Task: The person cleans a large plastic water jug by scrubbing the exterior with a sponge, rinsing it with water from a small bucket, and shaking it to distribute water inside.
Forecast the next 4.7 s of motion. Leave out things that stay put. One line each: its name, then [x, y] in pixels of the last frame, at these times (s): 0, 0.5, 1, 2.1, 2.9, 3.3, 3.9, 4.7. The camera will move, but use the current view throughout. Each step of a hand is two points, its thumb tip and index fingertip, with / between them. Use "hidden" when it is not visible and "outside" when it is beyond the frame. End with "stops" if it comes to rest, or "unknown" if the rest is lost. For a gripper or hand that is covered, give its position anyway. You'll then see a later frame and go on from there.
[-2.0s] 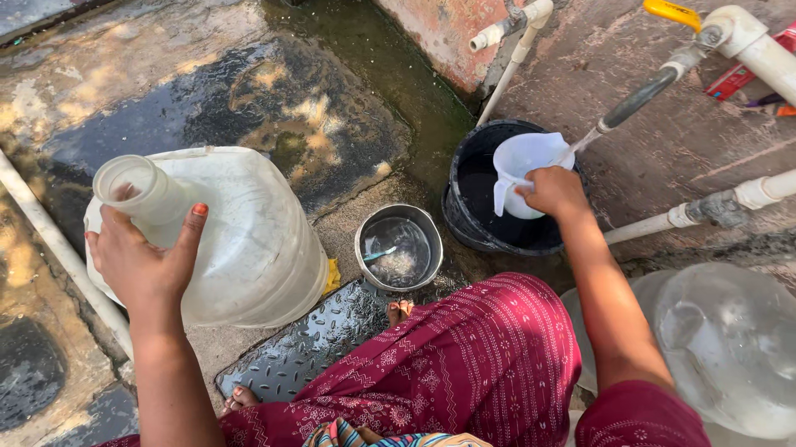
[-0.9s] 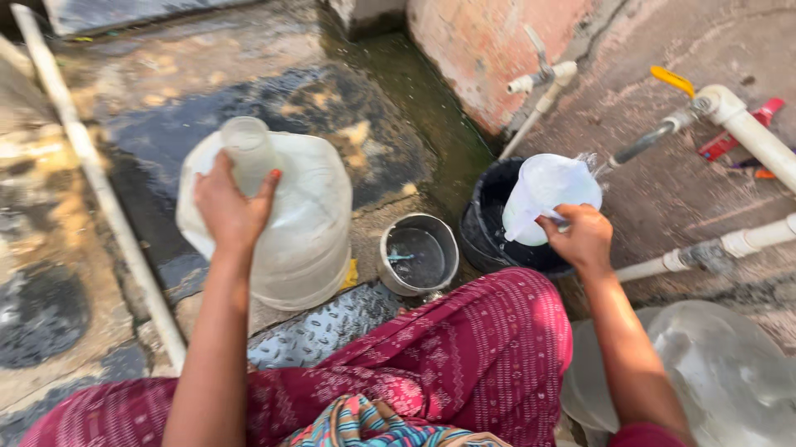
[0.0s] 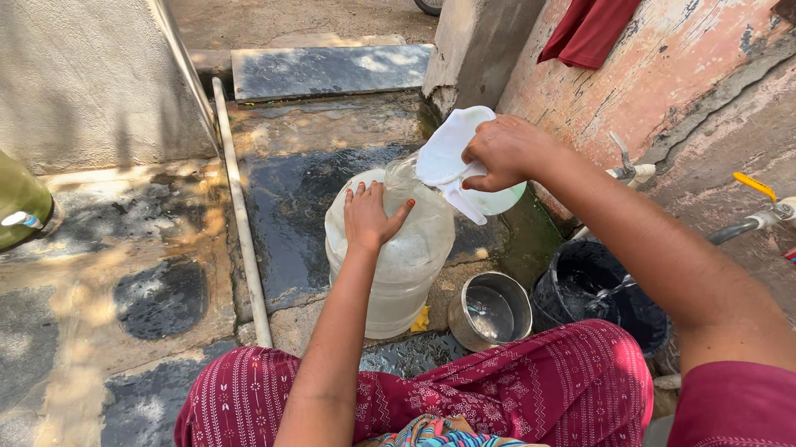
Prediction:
large clear plastic water jug: [392, 248] [392, 248] [392, 248] [392, 248] [408, 208] [386, 161] [440, 148] [378, 151]
white plastic mug with handle: [470, 161] [484, 136] [481, 133] [592, 234] [599, 266] stops
left hand: [411, 206]/[378, 185] [416, 205]/[385, 186] [416, 205]/[384, 185] [361, 208]/[342, 192] [324, 275]/[332, 274] [304, 267]/[309, 257] [300, 223]/[290, 196] [256, 140]/[244, 134]
right hand: [470, 189]/[473, 164] [482, 168]/[489, 145] [477, 171]/[490, 148] [564, 246]/[575, 243] [439, 137]/[457, 113] [437, 67]/[436, 54] [632, 106]/[627, 76] [535, 188]/[516, 191]

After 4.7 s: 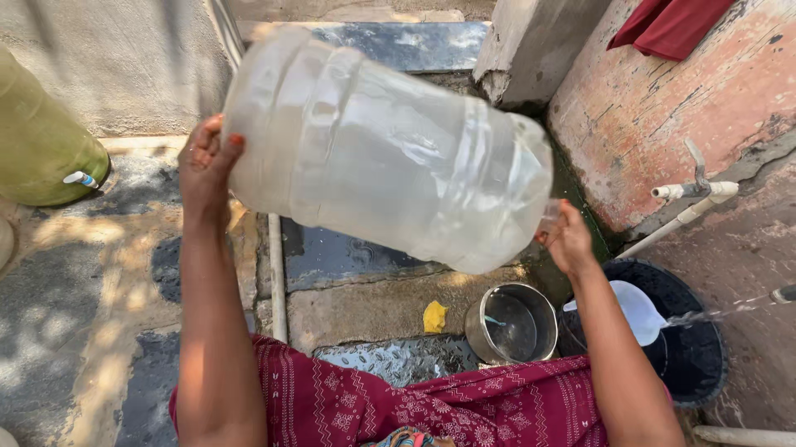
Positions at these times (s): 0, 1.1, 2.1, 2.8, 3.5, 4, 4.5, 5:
large clear plastic water jug: [388, 151] [408, 150] [412, 169] [418, 149] [506, 106] [497, 121] [506, 117] [634, 171]
left hand: [234, 138]/[235, 128] [215, 146]/[245, 149] [290, 170]/[265, 155] [412, 102]/[333, 14] unknown
right hand: [564, 205]/[542, 206] [576, 195]/[554, 186] [583, 205]/[557, 200] [478, 230]/[463, 222] [436, 193]/[422, 183] [444, 206]/[431, 196] [455, 199]/[442, 189] [507, 241]/[495, 229]

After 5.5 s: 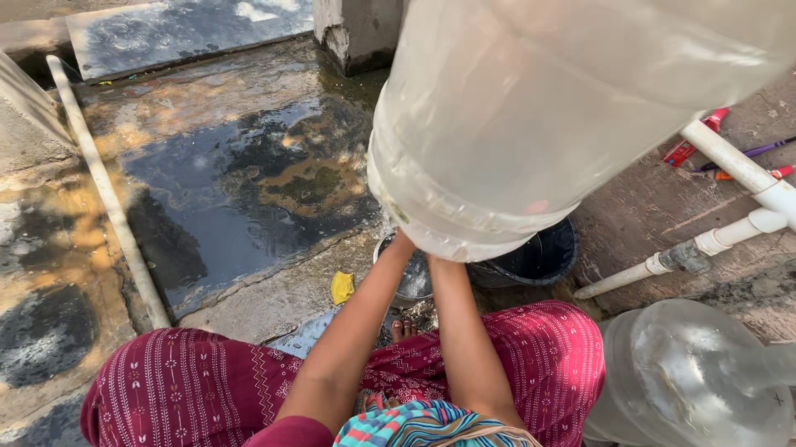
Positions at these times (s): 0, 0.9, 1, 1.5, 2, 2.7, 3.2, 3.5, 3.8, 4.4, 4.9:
large clear plastic water jug: [541, 112] [448, 80] [450, 97] [474, 116] [423, 108] [282, 144] [271, 215] [260, 229] stops
white plastic mug with handle: [500, 224] [500, 224] [500, 224] [500, 224] [500, 224] [502, 225] [501, 173] [388, 143] [265, 140] [243, 121] [241, 109]
left hand: [453, 221]/[430, 192] [446, 214]/[434, 196] [438, 223]/[427, 206] [432, 216]/[423, 200] [422, 196]/[413, 180] [282, 116]/[317, 113] [257, 149]/[311, 140] [217, 163]/[237, 190] [274, 198]/[201, 163] [274, 206]/[224, 169] [261, 196]/[222, 174]
right hand: [443, 193]/[430, 184] [439, 194]/[425, 180] [437, 196]/[423, 182] [433, 200]/[421, 188] [460, 218]/[469, 201] [484, 231]/[494, 226] [505, 182]/[517, 177] [421, 159]/[430, 143] [328, 151]/[332, 138] [304, 126]/[315, 114] [292, 131]/[293, 119]

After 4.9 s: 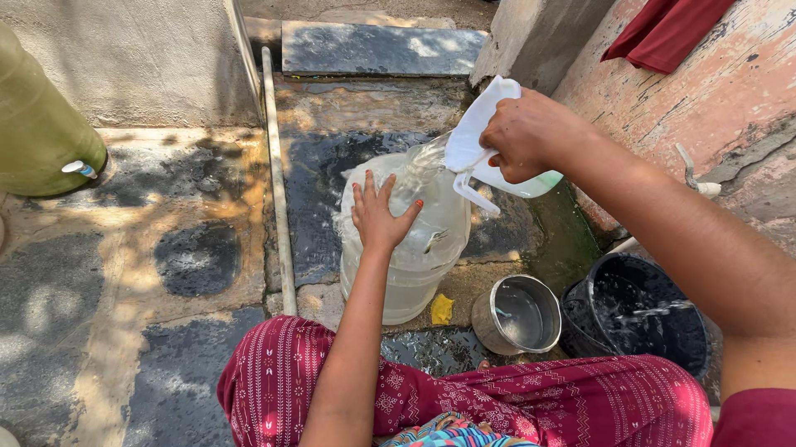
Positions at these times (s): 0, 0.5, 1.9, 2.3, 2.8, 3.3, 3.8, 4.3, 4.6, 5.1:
large clear plastic water jug: [405, 233] [405, 233] [405, 233] [422, 216] [445, 159] [483, 184] [421, 183] [427, 133] [428, 194] [432, 124]
white plastic mug with handle: [498, 139] [495, 149] [637, 298] stops
left hand: [421, 207]/[394, 178] [400, 197]/[395, 177] [408, 200]/[395, 177] [312, 244]/[313, 252] [338, 253]/[338, 239] [371, 264]/[352, 230] [360, 140]/[322, 134] [261, 112]/[297, 127] [326, 151]/[315, 162] [245, 120]/[283, 139]
right hand: [501, 163]/[502, 154] [497, 194]/[501, 185] [570, 177]/[610, 147] [458, 137]/[475, 121] [573, 12]/outside [679, 95]/[674, 78] [567, 212]/[536, 231] [594, 196]/[576, 192] [564, 219]/[539, 228] [608, 189]/[594, 181]

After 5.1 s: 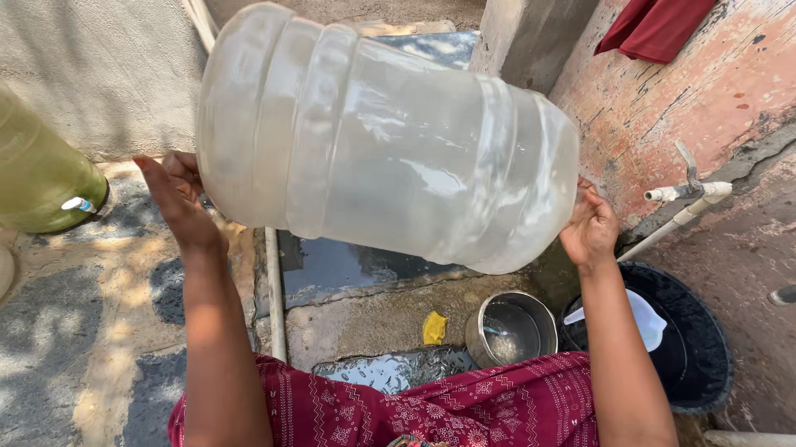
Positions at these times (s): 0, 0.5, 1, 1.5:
large clear plastic water jug: [388, 143] [404, 253] [413, 184] [399, 154]
left hand: [157, 166]/[213, 177] [277, 186]/[281, 228] [220, 186]/[267, 177] [189, 185]/[241, 179]
right hand: [588, 198]/[572, 190] [541, 238]/[529, 251] [570, 209]/[552, 205] [590, 197]/[568, 186]

